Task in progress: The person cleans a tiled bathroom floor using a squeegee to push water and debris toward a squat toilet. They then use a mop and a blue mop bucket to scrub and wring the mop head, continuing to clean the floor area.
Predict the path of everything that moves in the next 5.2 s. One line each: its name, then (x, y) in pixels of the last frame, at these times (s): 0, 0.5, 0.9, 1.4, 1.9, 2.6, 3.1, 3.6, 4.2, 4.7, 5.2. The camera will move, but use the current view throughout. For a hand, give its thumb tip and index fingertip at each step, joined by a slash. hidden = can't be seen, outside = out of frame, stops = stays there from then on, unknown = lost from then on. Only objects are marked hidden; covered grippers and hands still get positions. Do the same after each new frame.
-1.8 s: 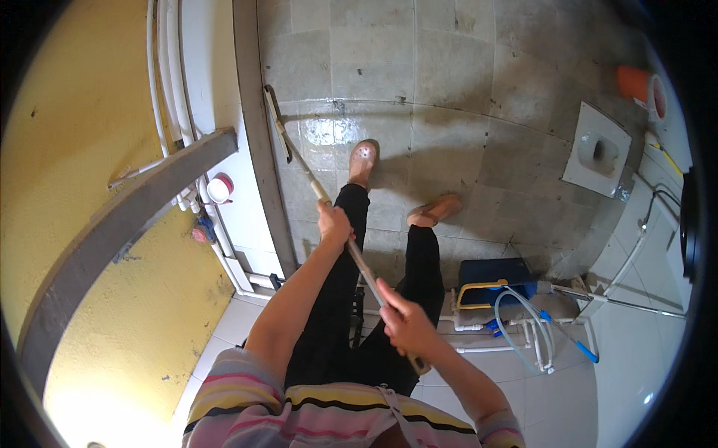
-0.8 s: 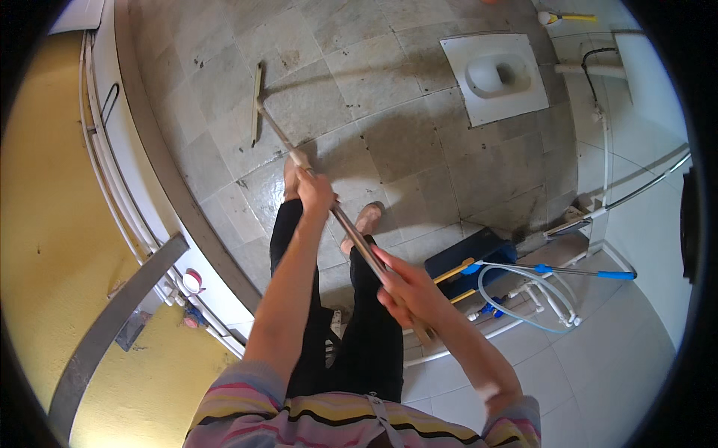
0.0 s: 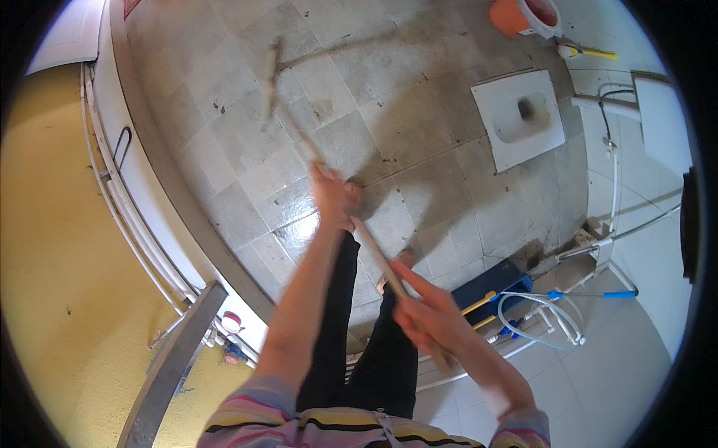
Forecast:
long-handled cream floor squeegee: (311, 152) (438, 163) (514, 174) (421, 51) (571, 177) (514, 96) (552, 129) (561, 179) (483, 191) (352, 257) (515, 178)
left hand: (342, 171)/(325, 156) (464, 206)/(439, 187) (519, 211)/(499, 185) (412, 75)/(404, 70) (560, 199)/(545, 170) (489, 124)/(477, 98) (539, 166)/(528, 137) (551, 217)/(534, 192) (410, 164)/(416, 153) (396, 158)/(403, 153) (632, 99)/(633, 116)
right hand: (406, 303)/(400, 267) (519, 316)/(511, 295) (544, 340)/(544, 312) (494, 157)/(477, 144) (592, 297)/(583, 280) (550, 212)/(535, 196) (588, 265)/(573, 248) (589, 318)/(577, 304) (459, 225)/(436, 210) (325, 236)/(326, 223) (504, 143)/(505, 132)

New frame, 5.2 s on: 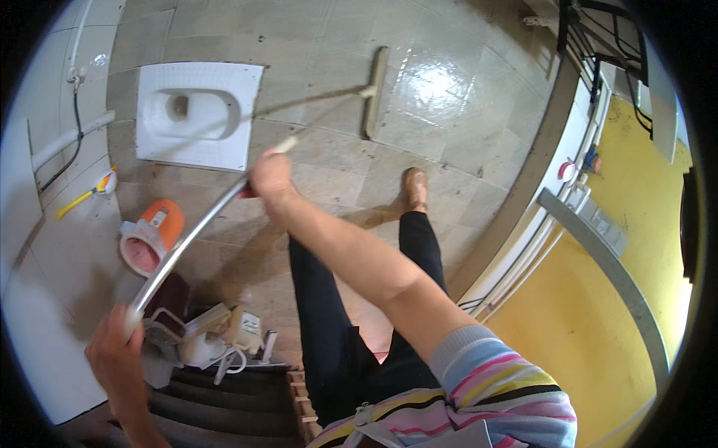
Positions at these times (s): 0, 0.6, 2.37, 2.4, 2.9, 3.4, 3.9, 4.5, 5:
long-handled cream floor squeegee: (285, 147) (282, 205) (429, 92) (402, 84) (308, 79) (531, 104) (469, 75) (469, 75) (511, 42)
left hand: (135, 329)/(120, 307) (141, 332)/(133, 315) (319, 210)/(305, 175) (270, 235)/(253, 197) (131, 335)/(118, 307) (500, 146)/(491, 126) (487, 240)/(460, 208) (462, 215)/(445, 185) (488, 159)/(472, 142)
right hand: (262, 156)/(257, 172) (273, 202)/(258, 216) (384, 106)/(374, 117) (356, 100)/(348, 113) (267, 107)/(257, 125) (492, 110)/(484, 114) (456, 87)/(448, 98) (449, 87)/(443, 98) (488, 53)/(481, 67)

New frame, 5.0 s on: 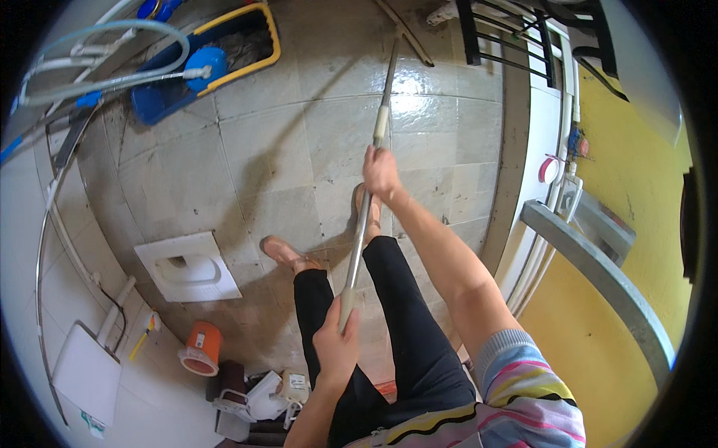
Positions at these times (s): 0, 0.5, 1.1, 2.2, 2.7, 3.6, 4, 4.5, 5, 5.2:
long-handled cream floor squeegee: (381, 123) (227, 321) (201, 328) (200, 342) (205, 311) (148, 296) (132, 240) (116, 215) (137, 234) (148, 244)
blue mop bucket with yellow handle: (206, 64) (206, 64) (206, 64) (206, 64) (206, 64) (224, 73) (218, 76) (236, 83) (257, 123) (252, 117)
steel mop with blue grip and fittings: (89, 100) (89, 100) (89, 100) (89, 100) (89, 100) (89, 100) (89, 100) (109, 140) (148, 176) (147, 173)
left hand: (350, 326)/(338, 310) outside outside outside/(272, 445) (263, 428)/(262, 423) (245, 410)/(242, 408) (216, 377)/(217, 371) (173, 353)/(176, 345) (168, 369)/(173, 369) (178, 382)/(181, 374)
right hand: (363, 152)/(365, 170) (241, 353)/(247, 356) (207, 350)/(218, 353) (213, 363)/(224, 360) (225, 333)/(233, 331) (296, 52)/(315, 42) (243, 83)/(247, 90) (264, 88)/(270, 88) (289, 128)/(305, 129) (214, 193)/(219, 202)

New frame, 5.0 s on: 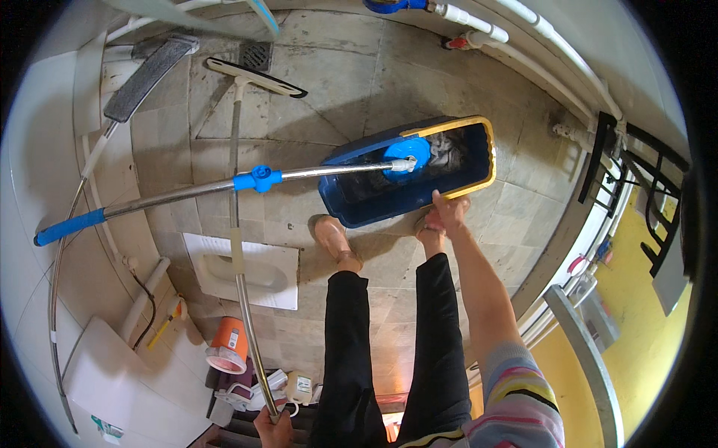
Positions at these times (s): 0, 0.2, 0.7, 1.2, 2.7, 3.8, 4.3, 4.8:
long-handled cream floor squeegee: (237, 251) (251, 266) (270, 283) (270, 271) (242, 249) (320, 306) (349, 204) (225, 293)
blue mop bucket with yellow handle: (406, 171) (409, 167) (409, 167) (409, 167) (424, 166) (472, 191) stops
steel mop with blue grip and fittings: (259, 179) (264, 178) (269, 182) (388, 193) (523, 163) (569, 195) stops
left hand: (287, 413)/(288, 410) (296, 423)/(293, 413) (315, 431)/(313, 427) (301, 419)/(298, 411) (284, 431)/(282, 428) outside/(290, 445) (258, 404)/(245, 403) outside
right hand: (437, 192)/(444, 194) (364, 240)/(363, 248) (240, 199)/(237, 182) (330, 181)/(347, 158) (466, 176)/(466, 184) (312, 332)/(308, 344) (333, 207)/(316, 231) (224, 303)/(231, 321)

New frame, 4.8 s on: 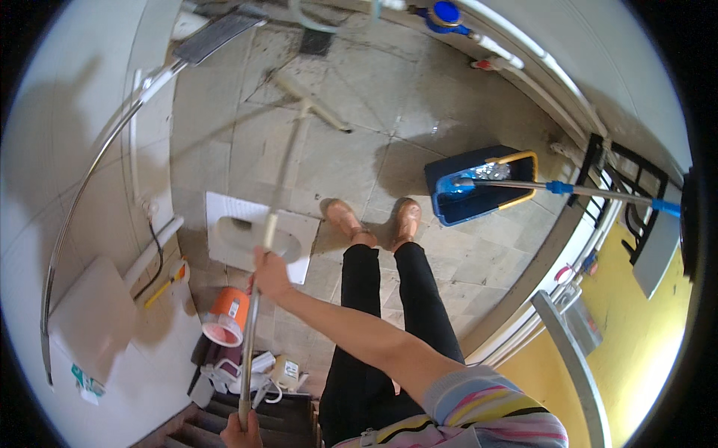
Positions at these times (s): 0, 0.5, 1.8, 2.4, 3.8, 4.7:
long-handled cream floor squeegee: (269, 232) (292, 219) (260, 299) (268, 139) (351, 126) (381, 84)
flat mop with grey pad: (156, 86) (156, 86) (156, 86) (156, 86) (130, 85) (83, 93)
left hand: (253, 412)/(248, 419) (259, 392)/(251, 397) (299, 434)/(289, 428) (345, 360)/(339, 348) (60, 168)/(70, 165) unknown
right hand: (263, 243)/(263, 266) (284, 231)/(291, 245) (255, 320)/(263, 328) (301, 142)/(271, 136) (396, 151)/(364, 120) (420, 112)/(392, 81)

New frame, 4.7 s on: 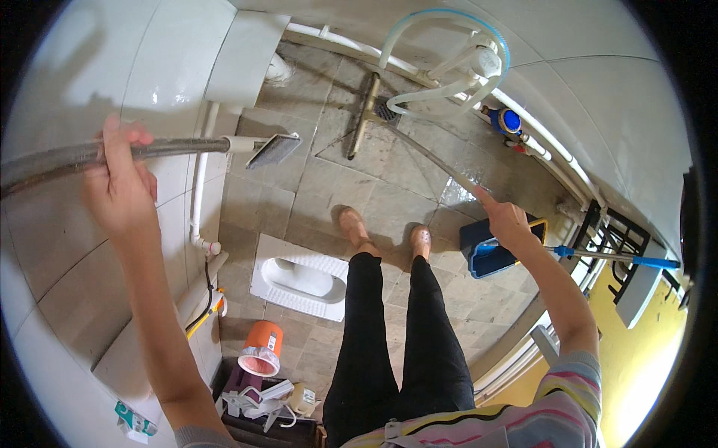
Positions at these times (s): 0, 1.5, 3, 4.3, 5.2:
long-handled cream floor squeegee: (468, 186) (432, 181) (458, 284) (487, 248) (386, 230)
flat mop with grey pad: (230, 144) (267, 33) stops
left hand: (117, 124)/(140, 140) outside (396, 341)/(397, 335) (442, 362)/(443, 358) (318, 390)/(309, 370)
right hand: (492, 212)/(476, 185) (470, 208)/(450, 183) (464, 315)/(468, 297) (461, 240)/(449, 245) (348, 251)/(357, 249)

